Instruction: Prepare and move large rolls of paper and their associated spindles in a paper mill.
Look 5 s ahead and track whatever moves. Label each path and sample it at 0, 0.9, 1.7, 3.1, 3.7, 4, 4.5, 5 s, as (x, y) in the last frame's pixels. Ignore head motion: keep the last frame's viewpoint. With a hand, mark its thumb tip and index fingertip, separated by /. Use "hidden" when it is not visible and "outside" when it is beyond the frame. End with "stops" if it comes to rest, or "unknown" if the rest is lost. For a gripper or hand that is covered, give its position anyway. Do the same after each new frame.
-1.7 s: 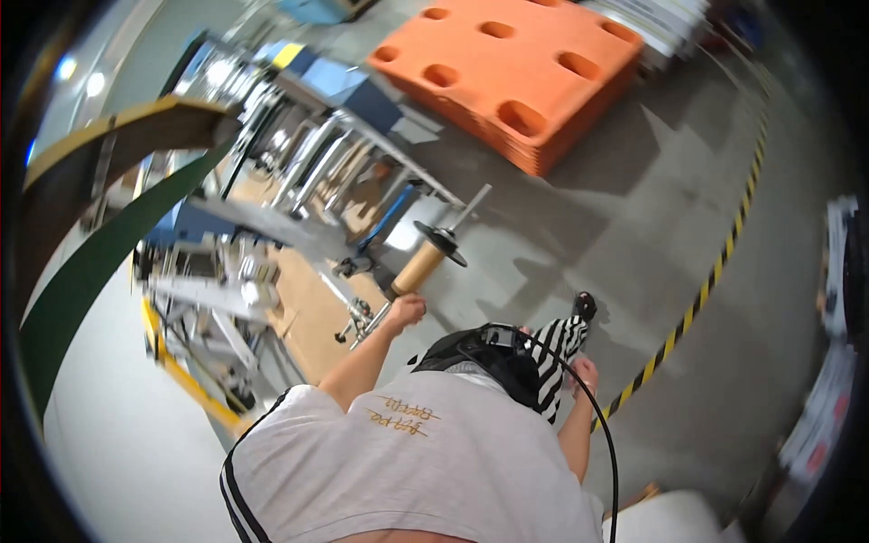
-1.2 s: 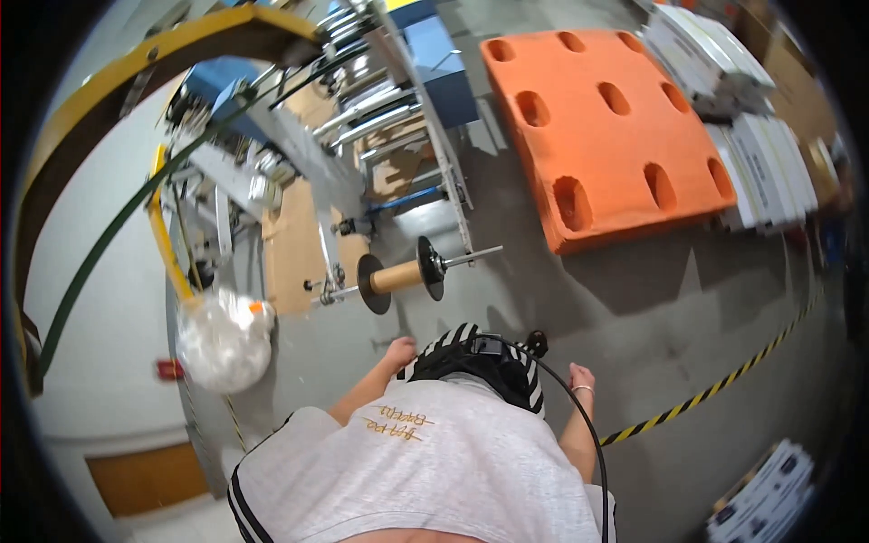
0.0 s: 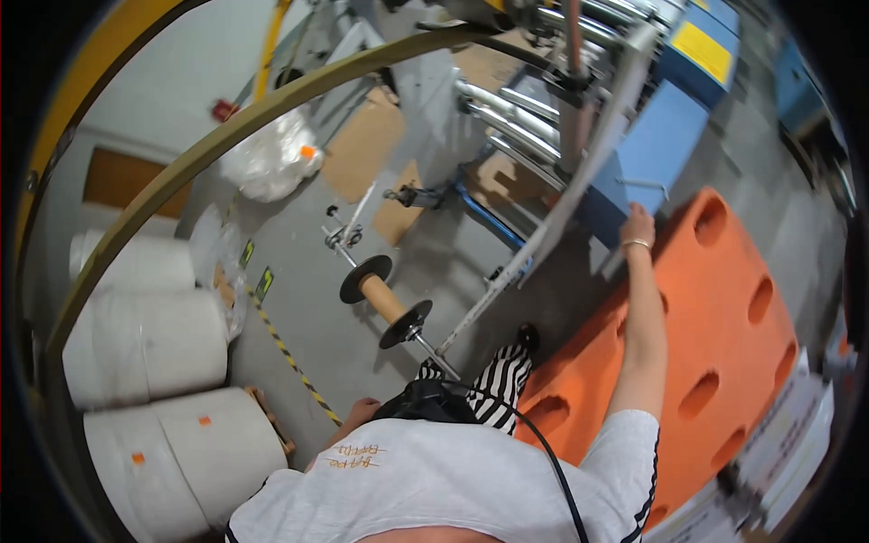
steel spindle shaft with fixed flange: (383, 299) (383, 299) (383, 299) (383, 299) (383, 299) (383, 299) (399, 308) (400, 310)
removable black flange disc: (406, 324) (406, 324) (406, 324) (406, 324) (406, 324) (406, 324) (425, 337) (427, 339)
brown cardboard core: (383, 299) (383, 299) (383, 299) (383, 299) (383, 299) (383, 299) (401, 311) (403, 314)
metal hex key: (644, 185) (648, 227) hidden (339, 371) (398, 379) (418, 379) hidden hidden
left hand: (379, 405)/(378, 404) (412, 449)/(414, 448) (427, 497)/(431, 499) (296, 406)/(297, 408) (311, 317)/(314, 318) (335, 273)/(337, 277) (365, 264)/(368, 268) (369, 262)/(369, 267)
right hand: (632, 218)/(631, 208) (647, 222)/(652, 223) (432, 400)/(433, 397) (349, 374)/(355, 377) (397, 377)/(397, 381) (451, 360)/(442, 367) (462, 359)/(460, 362) (462, 359)/(461, 361)

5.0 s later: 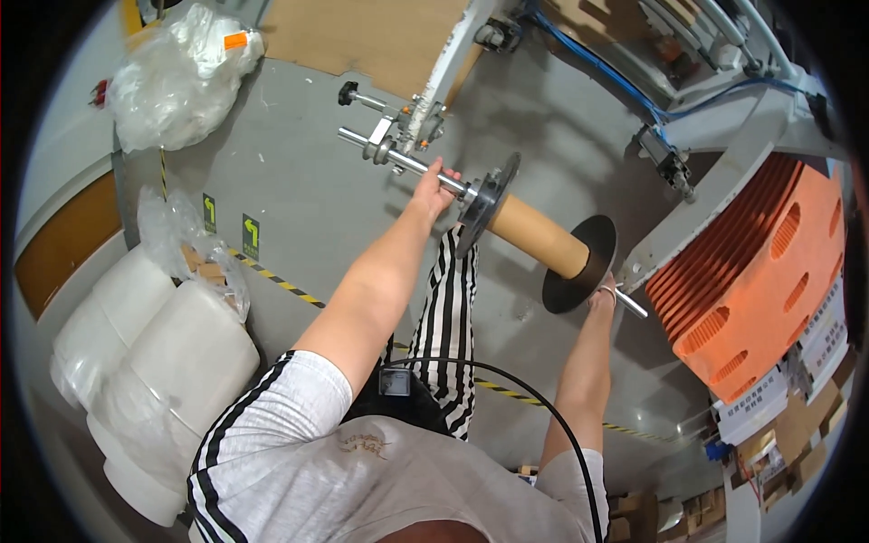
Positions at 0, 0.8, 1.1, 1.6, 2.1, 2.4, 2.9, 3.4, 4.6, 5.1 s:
steel spindle shaft with fixed flange: (527, 228) (527, 230) (526, 231) (524, 230) (516, 235) (467, 265) (359, 290) (302, 302) (339, 251) (333, 273)
removable black flange disc: (580, 263) (581, 265) (580, 265) (581, 265) (577, 269) (537, 286) (413, 330) (327, 349) (334, 287) (331, 302)
brown cardboard core: (539, 236) (543, 240) (540, 240) (541, 240) (535, 246) (474, 266) (362, 294) (304, 310) (338, 257) (332, 278)
metal hex key: hidden hidden hidden hidden hidden (586, 300) (468, 349) (358, 360) (335, 301) (322, 290)
left hand: (437, 158)/(440, 167) (395, 112)/(376, 114) (375, 105)/(379, 126) (428, 162)/(431, 165) (416, 172)/(415, 176) (346, 212)/(344, 215) (277, 203)/(277, 203) (262, 209)/(260, 210) (361, 184)/(361, 183) (346, 248)/(349, 232)
right hand: (603, 265)/(598, 265) (606, 266)/(597, 264) (607, 271)/(597, 268) (607, 274)/(597, 271) (600, 267)/(589, 258) (568, 283)/(564, 286) (458, 333)/(453, 331) (354, 346)/(350, 345) (340, 291)/(337, 289) (328, 294)/(326, 292)

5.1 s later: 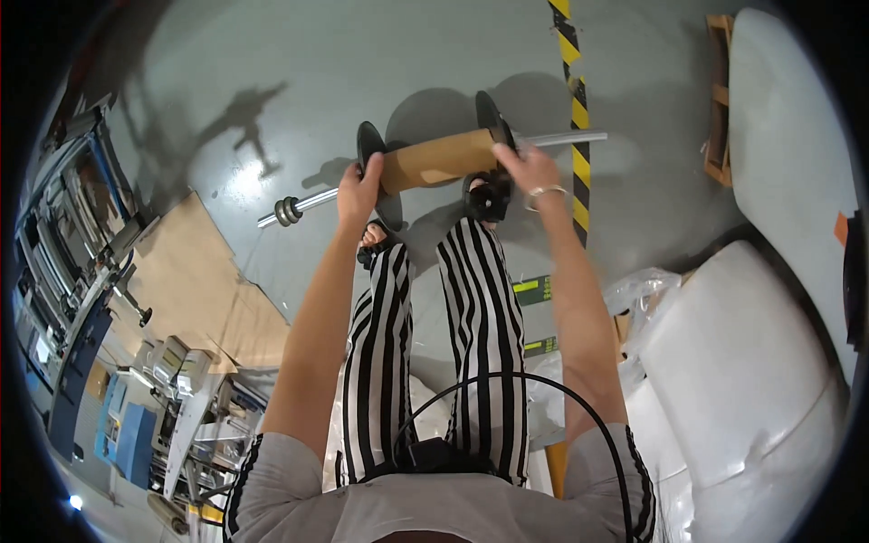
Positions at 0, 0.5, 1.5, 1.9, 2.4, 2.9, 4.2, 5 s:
steel spindle shaft with fixed flange: (434, 160) (436, 182) (447, 211) (455, 230) (451, 223) (450, 219) (454, 222) hidden
removable black flange disc: (497, 140) (498, 163) (501, 198) (508, 215) (506, 207) (506, 204) (507, 207) hidden
brown cardboard core: (437, 160) (439, 182) (447, 211) (454, 230) (450, 223) (449, 219) (453, 223) hidden
metal hex key: (528, 159) (498, 199) (518, 210) (583, 209) (568, 218) (532, 215) (518, 187) (535, 207)
left hand: (367, 166)/(353, 174) (387, 210)/(374, 212) (391, 241)/(380, 243) (517, 220)/(496, 196) (513, 225)/(505, 208) stops
right hand: (503, 150)/(517, 152) (506, 208)/(516, 201) (524, 221)/(529, 215) (573, 208)/(569, 205) (569, 242)/(573, 215) (540, 220)/(540, 208) (524, 182)/(526, 181) (541, 215)/(541, 204)

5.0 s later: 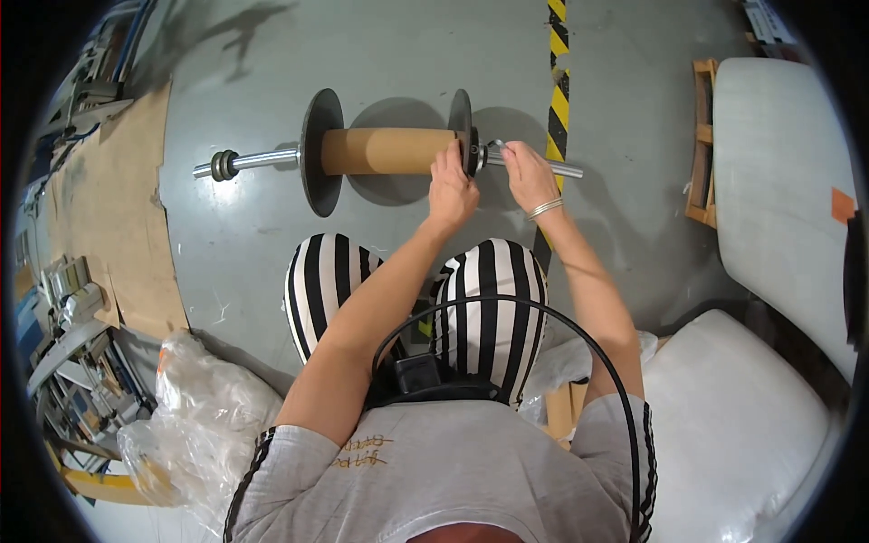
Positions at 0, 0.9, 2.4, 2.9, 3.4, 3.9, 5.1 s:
steel spindle shaft with fixed flange: hidden (389, 152) (390, 157) (394, 157) (390, 163) (386, 161) (406, 205)
removable black flange disc: hidden (462, 153) (463, 165) (471, 159) (471, 159) (467, 160) (493, 184)
brown cardboard core: hidden (388, 152) (388, 157) (393, 156) (390, 163) (387, 161) (413, 203)
metal hex key: (497, 145) (478, 134) (500, 170) (486, 164) (490, 155) (467, 106) (512, 223)
right hand: (504, 153)/(505, 145) (489, 140)/(485, 137) (480, 168)/(495, 177) (476, 175)/(489, 168) (484, 166)/(498, 161) (477, 121)/(480, 120) (503, 224)/(515, 222)

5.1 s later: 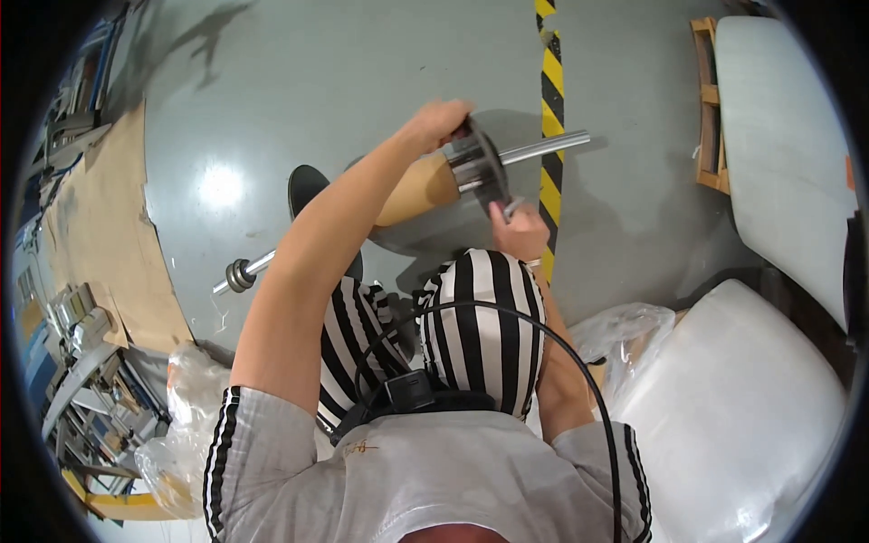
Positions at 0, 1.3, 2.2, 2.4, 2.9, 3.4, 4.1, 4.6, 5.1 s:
steel spindle shaft with fixed flange: (394, 197) (393, 195) (396, 184) (394, 181) (396, 178) (395, 180) (404, 184) (413, 174) (391, 164)
removable black flange disc: (486, 167) (619, 202) (567, 218) (566, 218) stops
brown cardboard core: (401, 194) (388, 196) (397, 185) (396, 182) (399, 178) (401, 179) (655, 182) (619, 214) (547, 353)
metal hex key: (512, 208) (663, 226) (534, 231) (532, 234) (522, 196) (507, 209) stops
left hand: (477, 112)/(469, 133) (446, 204)/(444, 167) (451, 196)/(449, 157) (450, 191)/(445, 152) (385, 210)/(384, 157) (331, 169)/(321, 118) (302, 189)/(311, 156) (316, 179)/(315, 150) (325, 177)/(307, 131)
right hand: (502, 209)/(515, 206) (643, 216)/(652, 218) (538, 244)/(546, 224) (538, 245)/(543, 224) (515, 196)/(519, 200) (430, 189)/(411, 146) (665, 203)/(669, 173) (612, 246)/(630, 217) (524, 361)/(542, 356)

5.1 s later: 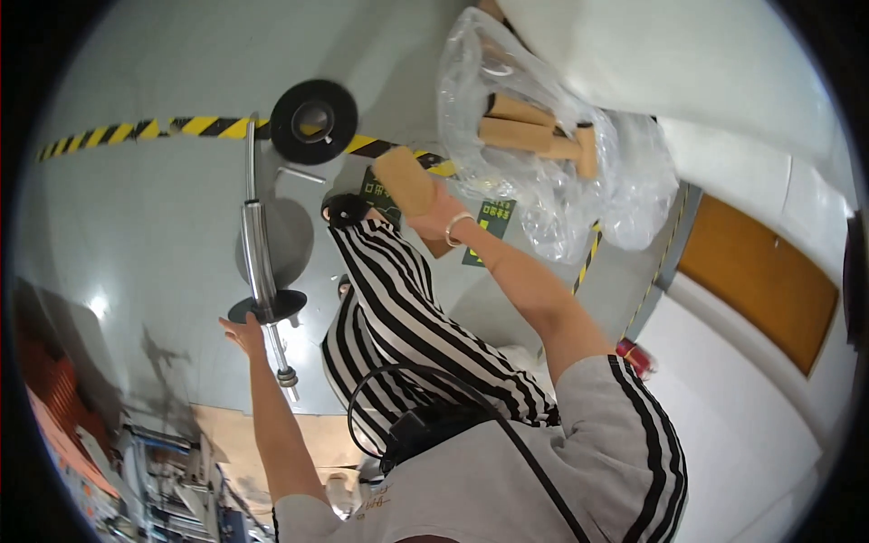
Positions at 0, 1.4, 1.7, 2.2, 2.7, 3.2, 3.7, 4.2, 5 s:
steel spindle shaft with fixed flange: (257, 255) (277, 248) stops
brown cardboard core: (414, 197) (562, 230) (534, 207) (552, 190) stops
brown cardboard core: (587, 152) (587, 152) (587, 152) (587, 152) (577, 148) (587, 187) (587, 154) stops
clear plastic bag of cores: (530, 140) (522, 153) (524, 166) (529, 159) (559, 151) (566, 161) (551, 168) stops
left hand: (251, 311)/(223, 316) (496, 204)/(499, 199) (511, 264)/(508, 265) (546, 108)/(553, 87) (605, 102)/(605, 97) (632, 112)/(629, 104) (636, 112)/(644, 100) (429, 329)/(417, 324) (465, 324)/(458, 324)
right hand: (415, 217)/(435, 187) (587, 226)/(572, 220) (548, 192)/(543, 210) (559, 174)/(575, 168) (583, 161)/(587, 146) (599, 206)/(608, 207) (578, 172)/(578, 165) (499, 336)/(495, 333) (542, 325)/(538, 321)

